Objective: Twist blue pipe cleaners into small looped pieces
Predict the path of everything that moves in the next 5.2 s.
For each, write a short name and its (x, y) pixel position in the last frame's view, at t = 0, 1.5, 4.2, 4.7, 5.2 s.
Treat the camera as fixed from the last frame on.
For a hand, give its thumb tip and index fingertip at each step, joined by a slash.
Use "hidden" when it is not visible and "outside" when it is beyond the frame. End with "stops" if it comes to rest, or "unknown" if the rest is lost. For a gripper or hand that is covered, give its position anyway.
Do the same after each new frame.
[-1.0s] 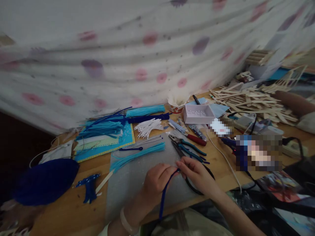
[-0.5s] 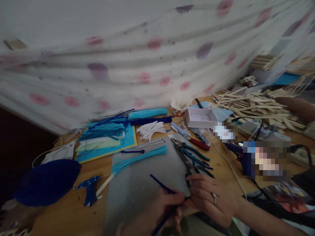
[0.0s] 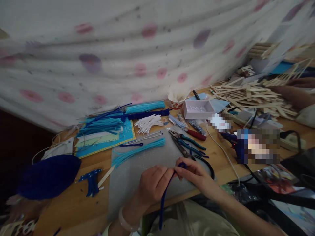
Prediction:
dark blue pipe cleaner: (168, 184) (165, 187) hidden (179, 193) (174, 192)
left hand: (172, 175)/(175, 171) (171, 188)/(169, 196) unknown
right hand: (175, 166)/(179, 175) (184, 192)/(179, 191) (190, 203)/(192, 196) (194, 180)/(191, 193) (187, 194)/(186, 193)

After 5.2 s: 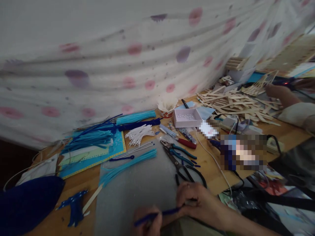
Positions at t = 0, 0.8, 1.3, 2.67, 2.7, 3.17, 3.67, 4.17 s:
dark blue pipe cleaner: (165, 212) (154, 207) (152, 203) (155, 211) (155, 210) (153, 211) (151, 207) (152, 215)
left hand: (157, 205)/(152, 226) (150, 209)/(145, 225) (145, 203)/(143, 221) (146, 209)/(144, 225) (146, 208)/(144, 224) (145, 221)/(146, 233) (139, 207)/(138, 223) (139, 215)/(139, 232)
right hand: (176, 215)/(177, 213) (166, 207)/(170, 211) (168, 194)/(167, 204) (173, 200)/(165, 204) (173, 201)/(165, 204) (164, 206)/(177, 218) unknown

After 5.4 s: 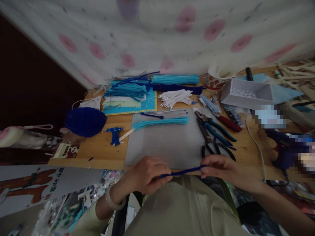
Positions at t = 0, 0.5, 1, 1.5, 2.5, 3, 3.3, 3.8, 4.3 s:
dark blue pipe cleaner: (184, 172) (184, 164) (187, 172) (187, 175) (185, 155) (184, 156) (183, 149) (180, 148) (184, 144)
left hand: (170, 177)/(170, 181) (166, 157)/(162, 170) (162, 170)/(164, 170) (167, 186)/(161, 194) (171, 152)/(171, 150) (164, 146)/(163, 147) (162, 147)/(161, 147) (165, 153)/(163, 153) (164, 145)/(163, 151)
right hand: (200, 169)/(202, 175) (211, 174)/(201, 171) (204, 174)/(209, 184) (203, 172)/(207, 173) (208, 162)/(203, 163) (213, 165)/(205, 167) (204, 153)/(203, 152) (197, 141)/(202, 141) (203, 139)/(223, 142)

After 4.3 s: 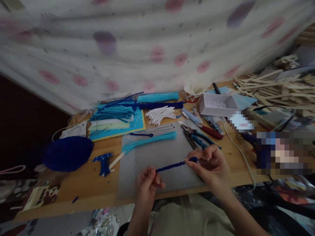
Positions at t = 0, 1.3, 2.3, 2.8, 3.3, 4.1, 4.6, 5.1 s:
dark blue pipe cleaner: (173, 166) (164, 159) (186, 158) (190, 159) (198, 164) (196, 165) (195, 163) (168, 154)
left hand: (155, 170)/(156, 175) (138, 167)/(154, 174) (171, 171)/(179, 181) (169, 179)/(172, 175) (166, 179)/(170, 184) (161, 180)/(167, 178) (165, 180)/(169, 186) (151, 157)/(156, 158)
right hand: (189, 159)/(206, 159) (176, 145)/(187, 141) (190, 154)/(190, 146) (181, 162)/(179, 163) (179, 174)/(181, 171) (175, 174)/(179, 170) (174, 174)/(173, 158) (161, 166)/(161, 151)

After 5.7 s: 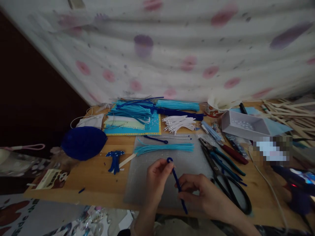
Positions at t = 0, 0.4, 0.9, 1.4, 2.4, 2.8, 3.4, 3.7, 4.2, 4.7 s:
dark blue pipe cleaner: (178, 184) (173, 173) (158, 139) (157, 140) stops
light blue pipe cleaner: hidden hidden hidden hidden hidden hidden hidden hidden (172, 154) (183, 172)
left hand: (173, 163)/(172, 166) (170, 156)/(171, 156) (162, 139)/(163, 141) (161, 141)/(163, 141) (160, 151)/(163, 146) (159, 154)/(161, 150) (163, 154)/(164, 153) (160, 152)/(164, 149) (168, 155)/(171, 153) (182, 175)/(176, 175)
right hand: (178, 195)/(181, 195) (170, 183)/(174, 179) (178, 177)/(175, 173) (177, 176)/(173, 173) (224, 199)/(214, 194) outside outside outside outside outside

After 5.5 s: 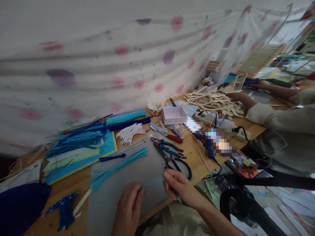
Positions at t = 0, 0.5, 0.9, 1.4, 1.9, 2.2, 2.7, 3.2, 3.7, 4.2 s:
light blue pipe cleaner: (153, 182) (157, 164) (161, 166) (159, 169) (158, 170) (159, 169) (155, 171) (156, 177) (157, 178) (156, 185)
left hand: (142, 191)/(145, 188) (153, 177)/(154, 170) (160, 194)/(158, 187) (160, 196)/(160, 185) (159, 193)/(160, 196) (156, 191)/(161, 198) (155, 195)/(158, 200) (157, 205)/(155, 211) (157, 208)/(154, 211) (154, 214)/(152, 215)

